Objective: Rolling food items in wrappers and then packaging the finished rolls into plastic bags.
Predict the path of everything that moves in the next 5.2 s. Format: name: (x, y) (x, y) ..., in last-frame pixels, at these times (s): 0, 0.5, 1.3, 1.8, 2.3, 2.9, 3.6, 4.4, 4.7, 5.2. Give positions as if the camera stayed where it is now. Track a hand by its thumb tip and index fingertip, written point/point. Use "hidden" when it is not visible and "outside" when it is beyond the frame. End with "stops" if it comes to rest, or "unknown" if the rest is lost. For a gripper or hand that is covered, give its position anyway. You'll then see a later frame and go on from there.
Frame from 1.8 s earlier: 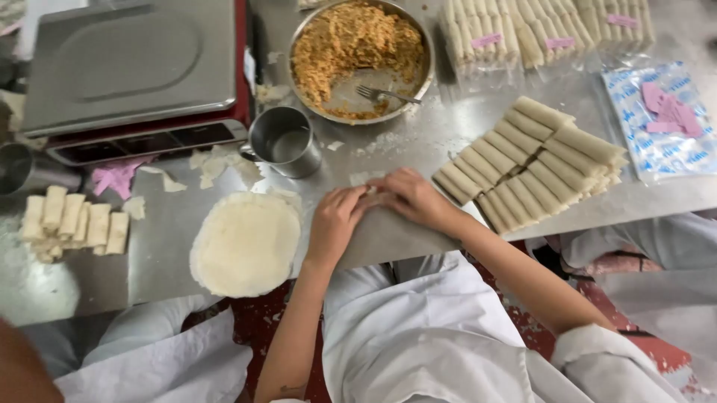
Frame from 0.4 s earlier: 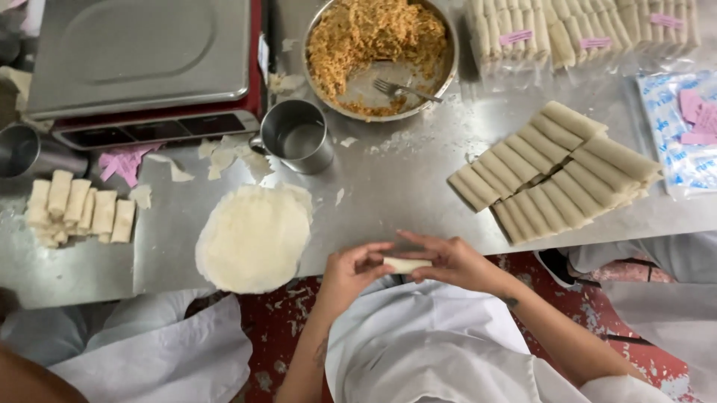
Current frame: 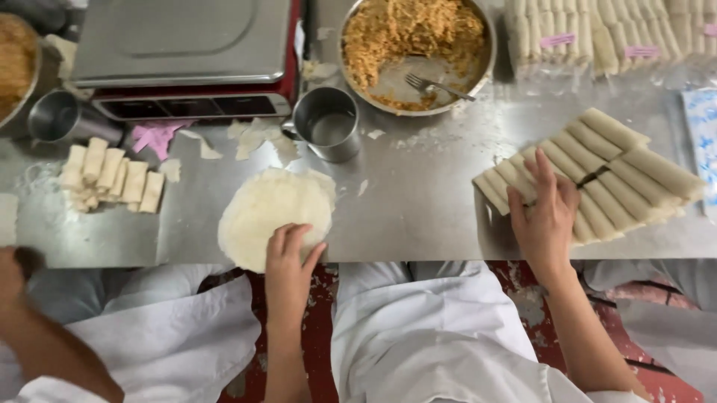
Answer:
thin spring roll wrapper: hidden hidden (361, 219) (366, 224) (380, 233) (390, 231) (442, 218) (394, 286) (410, 242) (378, 254)
thin spring roll wrapper: (274, 217) (274, 215) (354, 219) (352, 221) (358, 221) (368, 209) (255, 278) (282, 222) stops
left hand: (322, 242)/(308, 227) (314, 241)/(300, 235) (383, 228)/(380, 230) (396, 245)/(378, 235) (372, 267)/(372, 227) (378, 219)/(380, 213) (200, 290)/(227, 303) (364, 288)/(361, 288) (376, 230)/(372, 233) (375, 228)/(365, 227)
right hand: (514, 185)/(543, 149) (438, 224)/(436, 210) (418, 225)/(419, 214) (405, 248)/(406, 210) (418, 251)/(416, 213) (411, 211)/(410, 206) (472, 196)/(471, 198) (425, 254)/(415, 251) (422, 212)/(416, 211) (375, 168)/(380, 147)

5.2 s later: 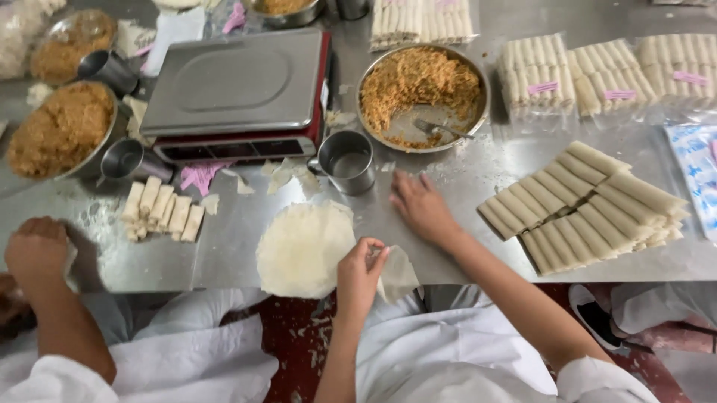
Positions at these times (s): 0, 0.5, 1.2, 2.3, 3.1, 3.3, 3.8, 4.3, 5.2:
metal fork: (441, 130) (441, 130) (441, 130) (441, 130) (446, 107) (476, 71) (476, 92) (450, 134) (441, 252)
thin spring roll wrapper: (392, 272) (422, 265) (433, 243) (429, 249) (427, 240) stops
left hand: (389, 249)/(381, 249) (389, 234)/(399, 228) (412, 220)/(409, 205) (431, 273)/(393, 229) (432, 239)/(411, 213) (433, 240)/(414, 212) (432, 240)/(416, 215) (435, 240)/(416, 215) (418, 262)/(396, 227)
right hand: (389, 197)/(393, 180) (450, 197)/(439, 184) (449, 210)/(443, 195) (408, 220)/(399, 196) (472, 112)/(472, 113) (486, 90)/(490, 78) (481, 93)/(491, 94) (463, 135)/(452, 133) (469, 261)/(453, 259)

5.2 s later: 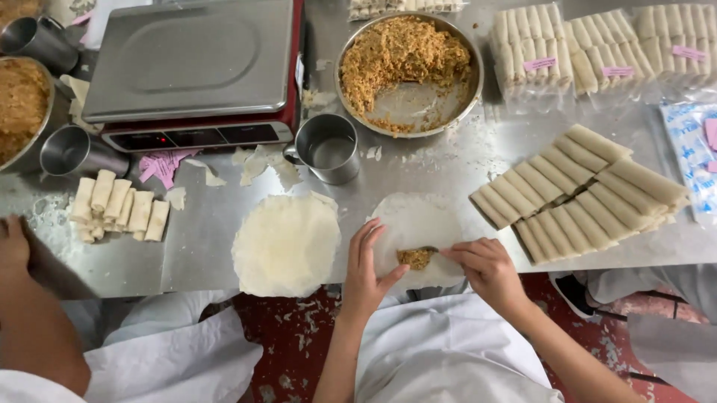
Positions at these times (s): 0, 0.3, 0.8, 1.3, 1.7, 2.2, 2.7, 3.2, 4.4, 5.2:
metal fork: (432, 251) (463, 207) (423, 133) (442, 247) (428, 254) (496, 170) (451, 32) (468, 46) stops
thin spring roll wrapper: (416, 237) (416, 237) (416, 237) (416, 237) (416, 237) (416, 237) (416, 237) (420, 226) (410, 228) (406, 222)
left hand: (409, 263)/(384, 226) (410, 259)/(387, 224) (409, 257)/(380, 222) (387, 291)/(383, 232) (393, 281)/(394, 234) (401, 286)/(394, 234) (384, 281)/(393, 243) (403, 239)/(398, 233) (391, 235)/(398, 232) (414, 247)/(410, 240)
right hand: (460, 257)/(444, 256) (472, 204)/(464, 208) (435, 136)/(426, 132) (462, 245)/(460, 242) (435, 254)/(437, 251) (491, 152)/(486, 157) (477, 33)/(460, 31) (462, 80)/(450, 40) (434, 226)/(438, 229) (424, 239)/(441, 224)

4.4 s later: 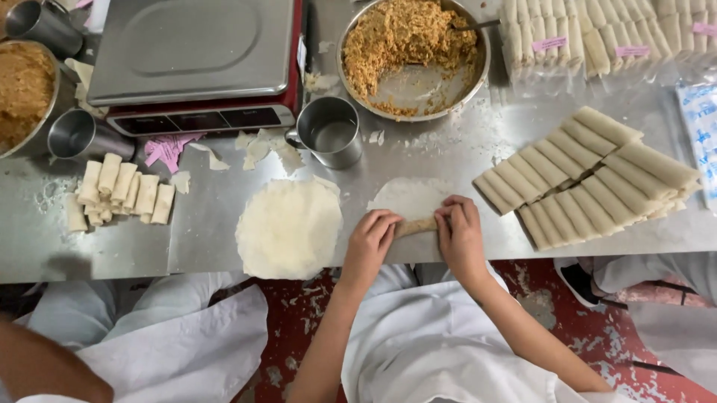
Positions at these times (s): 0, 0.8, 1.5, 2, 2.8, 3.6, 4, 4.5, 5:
thin spring roll wrapper: (413, 215) (412, 210) (413, 209) (410, 200) (407, 194) (401, 177) (417, 217) (427, 238) (448, 250)
left hand: (394, 222)/(402, 219) (418, 234)/(413, 227) (414, 235)/(409, 219) (411, 219)/(411, 206) (400, 207)/(399, 184) (401, 189)/(398, 177) (406, 217)/(407, 206) (417, 239)/(415, 222) (433, 247)/(437, 237)
right hand: (438, 214)/(442, 217) (428, 226)/(445, 212) (417, 236)/(418, 218) (417, 217)/(417, 206) (422, 198)/(419, 189) (408, 185)/(404, 172) (427, 212)/(425, 194) (434, 248)/(427, 209) (452, 258)/(445, 220)

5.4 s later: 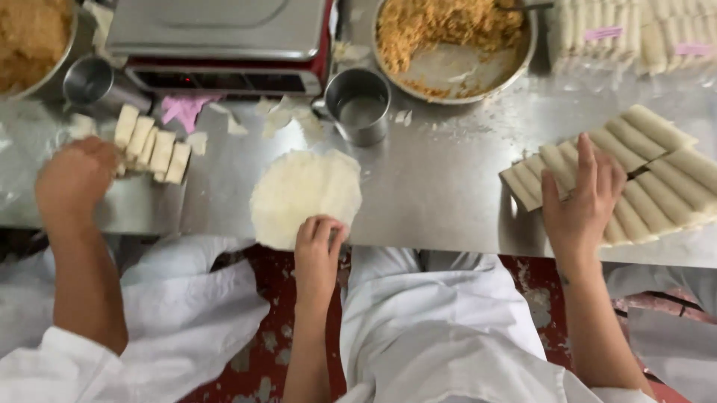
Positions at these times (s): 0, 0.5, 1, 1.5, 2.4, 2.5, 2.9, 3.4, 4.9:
thin spring roll wrapper: (305, 199) (303, 199) (377, 194) (411, 194) (404, 193) (404, 193) (403, 193) (397, 195) (404, 195)
thin torn spring roll wrapper: hidden hidden (385, 194) (418, 194) (411, 194) (410, 194) (410, 194) (408, 196) (435, 201)
left hand: (344, 230)/(341, 230) (340, 207)/(338, 206) (426, 213)/(418, 200) (412, 237)/(414, 237) (449, 227)/(448, 213) (445, 225)/(447, 213) (446, 224)/(448, 217) (432, 218)/(432, 208) (432, 185)/(428, 182)
right hand: (551, 166)/(582, 138) (427, 218)/(424, 215) (437, 213)/(428, 204) (451, 201)/(455, 189) (457, 231)/(450, 215) (456, 230)/(452, 215) (452, 229)/(453, 217) (457, 230)/(451, 228) (455, 186)/(453, 179)

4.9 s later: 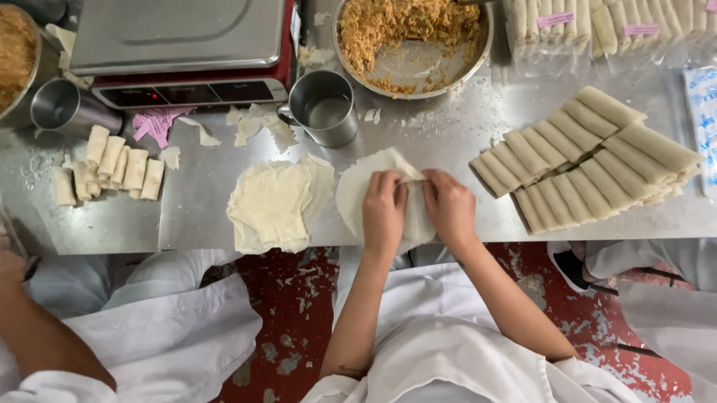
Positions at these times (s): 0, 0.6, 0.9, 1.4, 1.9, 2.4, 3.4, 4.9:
thin spring roll wrapper: (379, 196) (384, 215) (362, 226) (366, 217) (379, 217) (388, 223) (271, 215) (269, 214)
thin torn spring roll wrapper: (408, 199) (425, 211) (434, 218) (427, 210) (418, 214) (422, 217) (428, 215) (381, 212)
left hand: (403, 184)/(399, 181) (358, 198)/(363, 202) (324, 209)/(332, 215) (334, 211)/(337, 201) (379, 198)/(371, 198) (405, 200)/(379, 192) (342, 200)/(278, 182) (447, 251)/(429, 198)
right hand: (426, 183)/(424, 176) (442, 188)/(443, 187) (460, 190)/(470, 209) (454, 188)/(456, 184) (417, 199)/(414, 191) (417, 199)/(417, 188) (427, 198)/(426, 197) (278, 129)/(320, 139)

